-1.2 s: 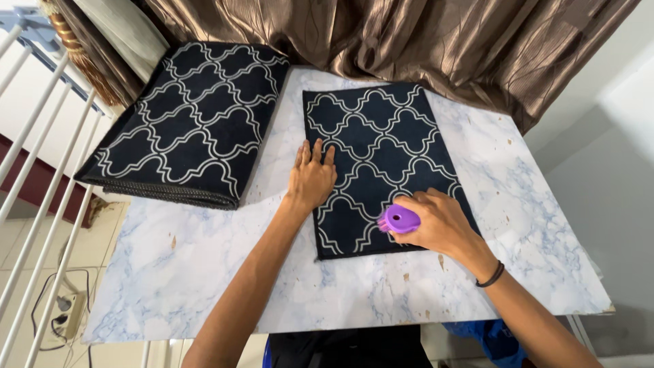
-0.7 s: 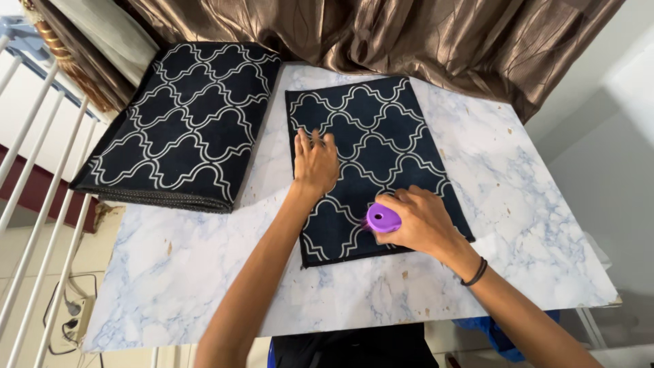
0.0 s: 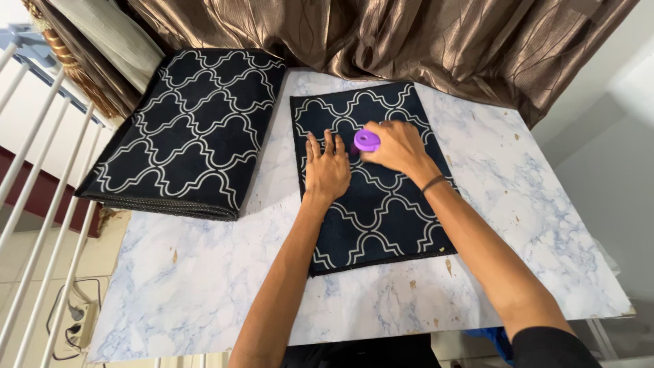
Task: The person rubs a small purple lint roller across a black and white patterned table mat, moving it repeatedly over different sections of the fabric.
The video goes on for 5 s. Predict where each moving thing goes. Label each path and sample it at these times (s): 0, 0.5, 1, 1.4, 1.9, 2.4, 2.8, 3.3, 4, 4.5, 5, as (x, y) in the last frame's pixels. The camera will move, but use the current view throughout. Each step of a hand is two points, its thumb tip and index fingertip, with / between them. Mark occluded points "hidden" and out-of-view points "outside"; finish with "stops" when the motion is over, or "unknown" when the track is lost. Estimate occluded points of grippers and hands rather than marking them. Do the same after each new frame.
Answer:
purple scrub brush with pink bristles: (367, 142) (384, 175) (395, 164) (388, 131) (422, 202) (410, 149) (409, 144) (432, 203) (409, 130) (415, 191) (412, 155)
black and white patterned table mat: (366, 172) (371, 174) (371, 174) (368, 174) (372, 176) (372, 174) (374, 174) (376, 176) (377, 180) (372, 193) (374, 192)
left hand: (345, 157)/(336, 136) (342, 155)/(332, 135) (344, 156)/(336, 135) (364, 164)/(366, 145) (364, 164)/(362, 144) (366, 167)/(368, 146) (365, 163)/(365, 143) (367, 166)/(363, 141) (367, 176)/(365, 150) (367, 175)/(358, 147) (369, 175)/(360, 148)
right hand: (362, 154)/(368, 137) (376, 187)/(379, 168) (387, 174)/(395, 158) (383, 143)/(391, 123) (417, 215)/(417, 191) (405, 159)/(410, 144) (399, 155)/(412, 140) (421, 215)/(433, 196) (401, 143)/(412, 128) (407, 207)/(414, 187) (404, 168)/(412, 145)

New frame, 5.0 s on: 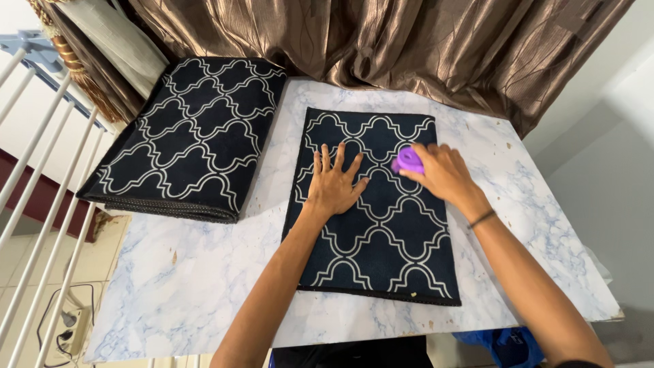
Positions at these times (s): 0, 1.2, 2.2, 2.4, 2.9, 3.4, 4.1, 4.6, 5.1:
purple scrub brush with pink bristles: (410, 160) (396, 134) (378, 136) (378, 149) (370, 180) (358, 152) (347, 139) (345, 192) (449, 163)
left hand: (368, 180)/(360, 153) (364, 176)/(356, 151) (344, 169)/(341, 149) (343, 167)/(340, 149) (337, 166)/(335, 146) (329, 165)/(323, 145) (323, 164)/(322, 151) (312, 162)/(311, 142) (316, 156)/(315, 144)
right hand: (402, 173)/(410, 151) (387, 145)/(405, 130) (370, 143)/(388, 128) (368, 159)/(381, 142) (365, 193)/(371, 172) (351, 164)/(361, 148) (337, 149)/(354, 133) (339, 205)/(347, 185) (441, 148)/(442, 148)

